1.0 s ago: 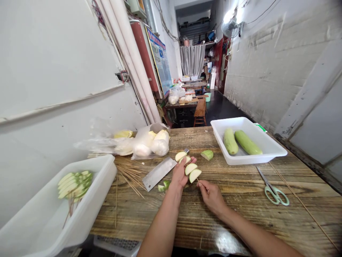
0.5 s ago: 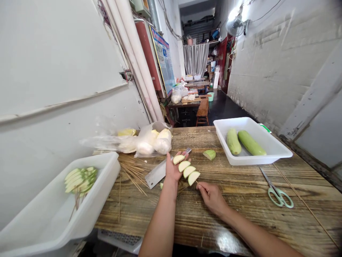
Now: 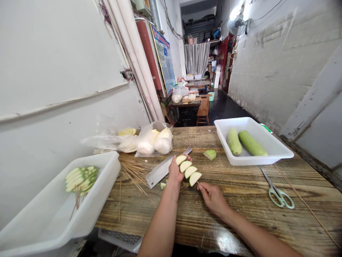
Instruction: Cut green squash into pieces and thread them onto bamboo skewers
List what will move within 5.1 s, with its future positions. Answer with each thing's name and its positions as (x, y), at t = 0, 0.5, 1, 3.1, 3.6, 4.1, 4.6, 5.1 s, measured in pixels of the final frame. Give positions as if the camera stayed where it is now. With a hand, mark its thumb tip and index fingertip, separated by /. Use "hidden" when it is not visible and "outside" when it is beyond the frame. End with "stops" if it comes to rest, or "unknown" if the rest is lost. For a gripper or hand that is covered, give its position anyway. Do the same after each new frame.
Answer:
bamboo skewer with four squash slices: (189, 170) (189, 168) (193, 161) (67, 172) (71, 177) (75, 177) stops
bamboo skewer: (316, 218) (316, 218) (316, 218) (316, 218) (316, 218) (316, 218) (338, 227) (334, 220)
right hand: (201, 187)/(198, 194) (201, 186)/(198, 192) (205, 175)/(202, 181) (63, 182)/(61, 186) (68, 184)/(68, 191) (223, 180)/(221, 176) (313, 211)/(313, 214) (324, 218)/(324, 223)

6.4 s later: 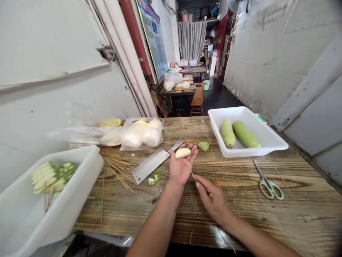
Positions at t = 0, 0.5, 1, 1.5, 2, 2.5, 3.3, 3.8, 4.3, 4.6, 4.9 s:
half-moon squash slice: (183, 152) (184, 153) (186, 153) (190, 156) (193, 158) (195, 160) (196, 161) (197, 161) (198, 162) (198, 163) (203, 166)
left hand: (172, 148)/(184, 146) (175, 149)/(186, 147) (178, 150)/(188, 147) (184, 152)/(193, 150) (187, 154)/(195, 153) (189, 155)/(197, 154) (191, 156)/(198, 156) (192, 156)/(199, 156) (193, 157)/(200, 156) (195, 158)/(202, 158) (198, 160)/(206, 160)
right hand: (198, 185)/(191, 177) (198, 185)/(191, 175) (199, 185)/(192, 176) (200, 185)/(191, 179) (201, 184)/(192, 180) (202, 183)/(193, 181) (203, 181)/(194, 182) (203, 181)/(195, 182) (203, 180)/(198, 184) (203, 179)/(198, 183) (204, 174)/(199, 177)

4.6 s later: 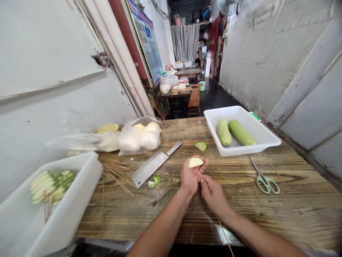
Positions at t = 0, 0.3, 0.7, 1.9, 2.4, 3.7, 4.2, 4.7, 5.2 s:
bamboo skewer: (213, 207) (213, 201) hidden (212, 193) (218, 179) (205, 196) stops
half-moon squash slice: (196, 163) (201, 166) (199, 163) (200, 167) (212, 157) (195, 174) stops
half-moon squash slice: (200, 146) (200, 146) (200, 146) (200, 146) (200, 146) (184, 152) (185, 152) (186, 153) (188, 154)
left hand: (192, 158)/(199, 158) (196, 160)/(204, 160) (191, 157)/(201, 156) (190, 156)/(201, 157) (193, 154)/(195, 151) (176, 148)/(187, 146) (177, 148)/(188, 147) (179, 148)/(189, 148) (183, 150)/(191, 149)

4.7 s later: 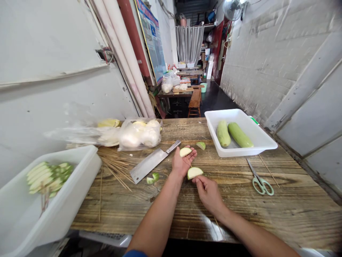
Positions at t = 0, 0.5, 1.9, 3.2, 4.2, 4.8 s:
bamboo skewer: (203, 193) (204, 193) (205, 193) (204, 189) (204, 185) (206, 176)
half-moon squash slice: (195, 172) (195, 171) (197, 170) (196, 169) (198, 166) (201, 158)
half-moon squash slice: (185, 151) (187, 152) (191, 154) (191, 154) (196, 158) (196, 149)
left hand: (179, 147)/(188, 147) (183, 149)/(191, 148) (186, 149)/(194, 150) (189, 150)/(192, 151) (194, 152)/(196, 154) (200, 153)/(204, 153)
right hand: (197, 180)/(191, 184) (198, 179)/(192, 184) (199, 178)/(193, 182) (200, 177)/(196, 183) (200, 174)/(197, 180) (202, 167)/(198, 170)

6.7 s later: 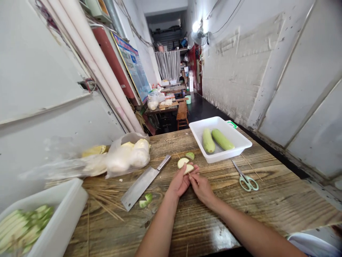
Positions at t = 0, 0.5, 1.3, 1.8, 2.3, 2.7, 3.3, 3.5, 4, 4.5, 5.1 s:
bamboo skewer: (195, 182) (196, 181) (204, 175) (200, 181) (191, 191) (191, 190) (192, 191) (192, 192) (193, 191) (193, 191) (193, 188)
half-moon squash slice: (189, 168) (189, 170) (200, 162) (194, 167) (183, 181) stops
half-moon squash slice: (183, 162) (182, 161) (196, 148) (188, 154) (175, 170) stops
small half-moon squash slice: (190, 156) (190, 156) (190, 155) (177, 156) (166, 158) (167, 157) stops
left hand: (185, 163)/(191, 163) (190, 166)/(194, 166) (193, 159)/(190, 155) (176, 155)/(180, 152) (158, 156)/(167, 153) (160, 155)/(168, 153) stops
right hand: (191, 177)/(188, 183) (192, 178)/(189, 183) (202, 170)/(197, 173) (197, 175)/(193, 179) (188, 188)/(186, 194) (188, 187)/(186, 192) (188, 188)/(187, 195) (189, 188)/(187, 194) (190, 188)/(187, 194) (189, 188)/(187, 194) (189, 180)/(190, 183)

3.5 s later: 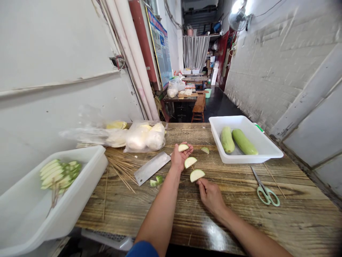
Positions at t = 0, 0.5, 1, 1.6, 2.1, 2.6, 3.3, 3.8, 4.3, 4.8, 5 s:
small half-moon squash slice: (183, 148) (185, 149) (184, 149) (183, 148) (183, 148) (185, 151) (189, 153) (190, 153) stops
left hand: (178, 143)/(186, 143) (180, 145)/(188, 145) (180, 146)/(188, 145) (178, 145)/(186, 144) (178, 144)/(187, 143) (181, 147)/(188, 147) (185, 149)/(192, 149) (187, 149)/(193, 150) (188, 150)/(194, 150) stops
right hand: (201, 183)/(197, 188) (201, 183)/(197, 188) (201, 182)/(197, 188) (203, 175)/(202, 179) (199, 180)/(196, 187) (200, 183)/(196, 190) (201, 183)/(197, 190) (201, 182)/(198, 190) (202, 182)/(198, 189) (203, 181)/(198, 188) (203, 178)/(199, 186)

